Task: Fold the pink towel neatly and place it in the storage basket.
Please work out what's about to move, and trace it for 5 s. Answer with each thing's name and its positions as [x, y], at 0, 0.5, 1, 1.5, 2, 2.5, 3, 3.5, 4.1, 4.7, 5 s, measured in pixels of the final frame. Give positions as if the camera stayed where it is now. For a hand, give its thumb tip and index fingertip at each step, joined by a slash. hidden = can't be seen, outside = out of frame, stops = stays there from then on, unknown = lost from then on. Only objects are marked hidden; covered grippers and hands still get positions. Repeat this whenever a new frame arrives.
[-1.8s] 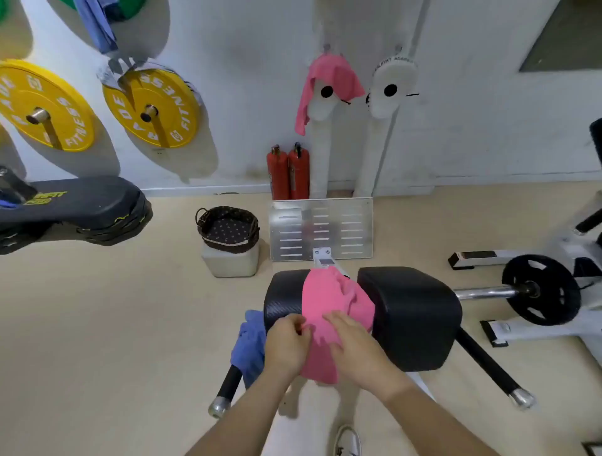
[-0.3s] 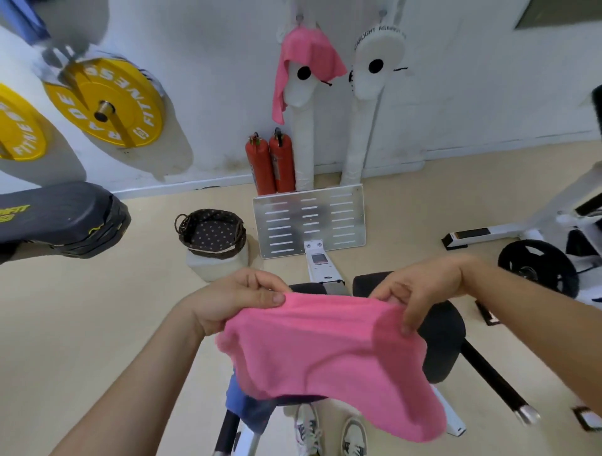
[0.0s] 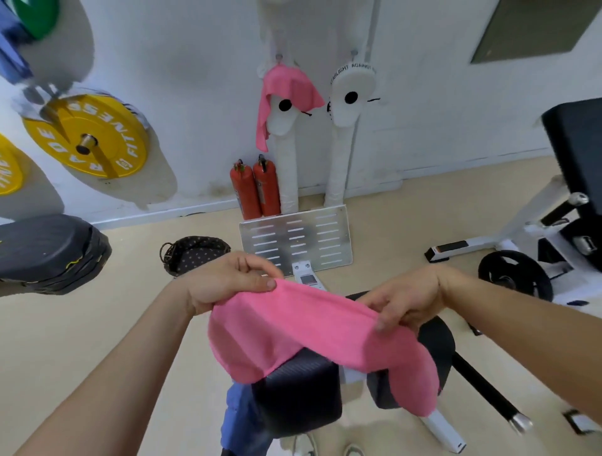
pink towel: [320, 329] [312, 243] [339, 325] [345, 332] [365, 332] [403, 344] [399, 346] [374, 327] [368, 327] [354, 333] [339, 347]
left hand: [281, 287]/[285, 285] [250, 227]/[250, 225] [279, 373]/[303, 345] [412, 389]/[417, 359] [407, 394]/[420, 385] [438, 305]/[451, 307] [432, 295]/[430, 296] [412, 379]/[421, 352] [307, 350]/[306, 349] [274, 350]/[274, 353] [261, 427]/[262, 422]
right hand: [374, 338]/[347, 337] [391, 224]/[390, 227] [438, 358]/[433, 348] [450, 365]/[446, 361] [449, 351]/[450, 350] [449, 345]/[454, 344] [473, 379]/[463, 375] [496, 384]/[484, 380] [381, 381]/[374, 363] [327, 379]/[318, 379] [323, 407]/[317, 409]

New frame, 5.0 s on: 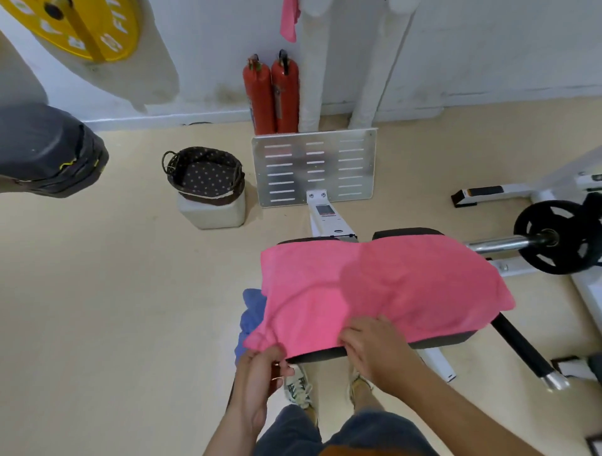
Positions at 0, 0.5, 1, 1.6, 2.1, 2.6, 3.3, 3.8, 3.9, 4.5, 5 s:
pink towel: [376, 290] [372, 285] [369, 288] [395, 278] [415, 274] [410, 273] [417, 276] [375, 280] [350, 283] [309, 305] [313, 299]
left hand: [283, 362]/[284, 358] [299, 329]/[296, 341] [463, 336]/[462, 333] [524, 309]/[512, 290] [522, 269]/[526, 276] [530, 260]/[536, 255] [509, 284]/[510, 272] [363, 299]/[377, 322] [323, 315]/[337, 313] [255, 339]/[261, 336] [259, 266]/[260, 274]
right hand: [351, 348]/[343, 349] [374, 307]/[366, 300] [502, 269]/[503, 265] [500, 260]/[497, 257] [518, 255]/[509, 243] [518, 241]/[507, 222] [520, 216]/[504, 202] [380, 187]/[366, 178] [342, 195]/[329, 185] [279, 264]/[266, 240] [287, 239]/[280, 240]

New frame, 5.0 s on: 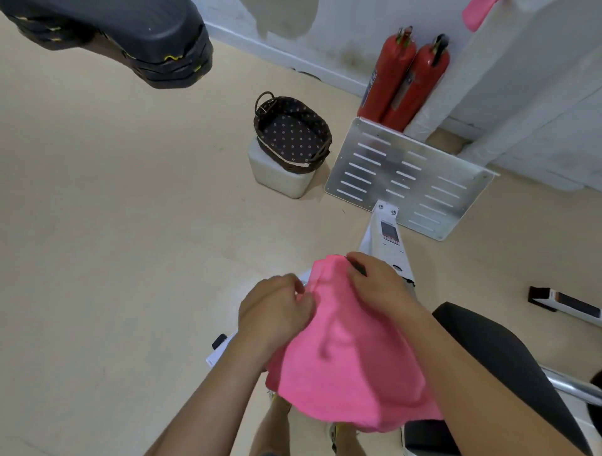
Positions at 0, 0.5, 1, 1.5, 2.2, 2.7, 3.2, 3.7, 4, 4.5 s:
pink towel: [348, 357] [347, 350] [352, 336] [371, 348] [441, 417] outside outside outside outside [460, 406]
left hand: [309, 287]/[303, 293] [325, 271]/[322, 271] [324, 253]/[328, 264] [358, 261]/[367, 256] [526, 404]/[533, 388] [546, 297]/[583, 287] outside outside [530, 324]/outside [351, 413]/[370, 429]
right hand: [350, 266]/[341, 261] [339, 252]/[338, 265] [328, 245]/[322, 244] [362, 256]/[363, 253] [445, 377]/[442, 364] outside outside outside outside outside

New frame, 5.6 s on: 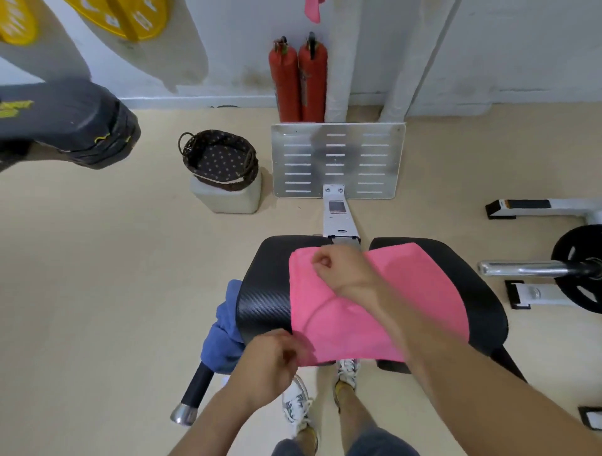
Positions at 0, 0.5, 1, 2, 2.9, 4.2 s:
pink towel: [362, 315] [354, 309] [355, 301] [362, 299] [381, 297] [409, 304]
left hand: [290, 359]/[310, 358] [288, 250]/[290, 257] [289, 247]/[293, 251] [312, 270]/[305, 257] [294, 241]/[314, 239] [385, 211]/[397, 223]
right hand: [321, 264]/[315, 270] [310, 249]/[302, 250] [303, 245]/[301, 241] [310, 233]/[301, 234] [283, 323]/[306, 299] [433, 337]/[432, 332]

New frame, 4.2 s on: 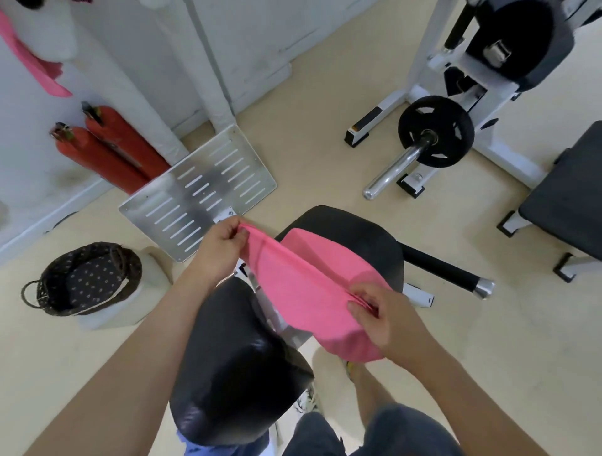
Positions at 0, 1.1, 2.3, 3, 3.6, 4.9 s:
pink towel: [315, 291] [329, 287] [351, 252] [335, 259] [335, 267] [351, 266]
left hand: [242, 230]/[257, 233] [288, 230]/[299, 231] [317, 220]/[320, 214] [339, 329]/[352, 301] [354, 323]/[354, 299] [313, 249]/[315, 247]
right hand: [348, 303]/[345, 299] [374, 281]/[378, 276] [387, 254]/[395, 247] [381, 261]/[389, 258] [386, 283]/[393, 276] [347, 224]/[363, 230]

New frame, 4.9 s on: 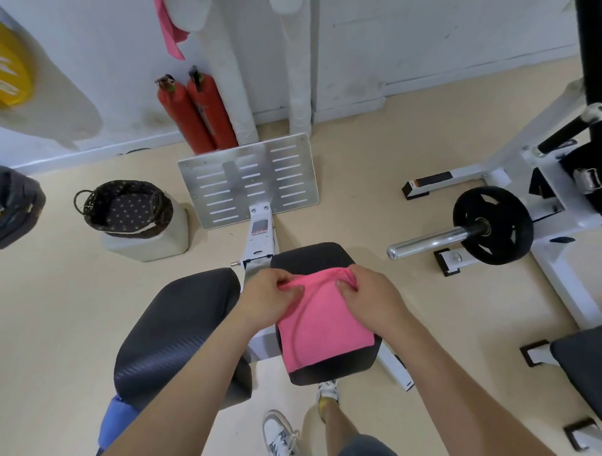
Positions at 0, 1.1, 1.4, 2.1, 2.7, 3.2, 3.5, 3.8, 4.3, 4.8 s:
pink towel: [324, 318] [318, 288] [315, 247] [325, 275] [317, 280] [319, 277] [316, 277] [316, 276] [322, 275] [327, 268]
left hand: [298, 284]/[302, 283] [294, 269]/[291, 261] [286, 285]/[296, 271] [356, 303]/[335, 258] [308, 313]/[306, 297] [320, 329]/[315, 285] [299, 285]/[289, 289] [295, 265]/[288, 275] [304, 267]/[314, 257] [301, 272]/[305, 261]
right hand: [340, 278]/[350, 291] [342, 258]/[332, 255] [360, 270]/[349, 262] [328, 258]/[319, 242] [323, 318]/[326, 292] [344, 294]/[334, 293] [332, 273]/[328, 270] [328, 257]/[326, 255] [330, 264]/[324, 256] [341, 277]/[323, 259]

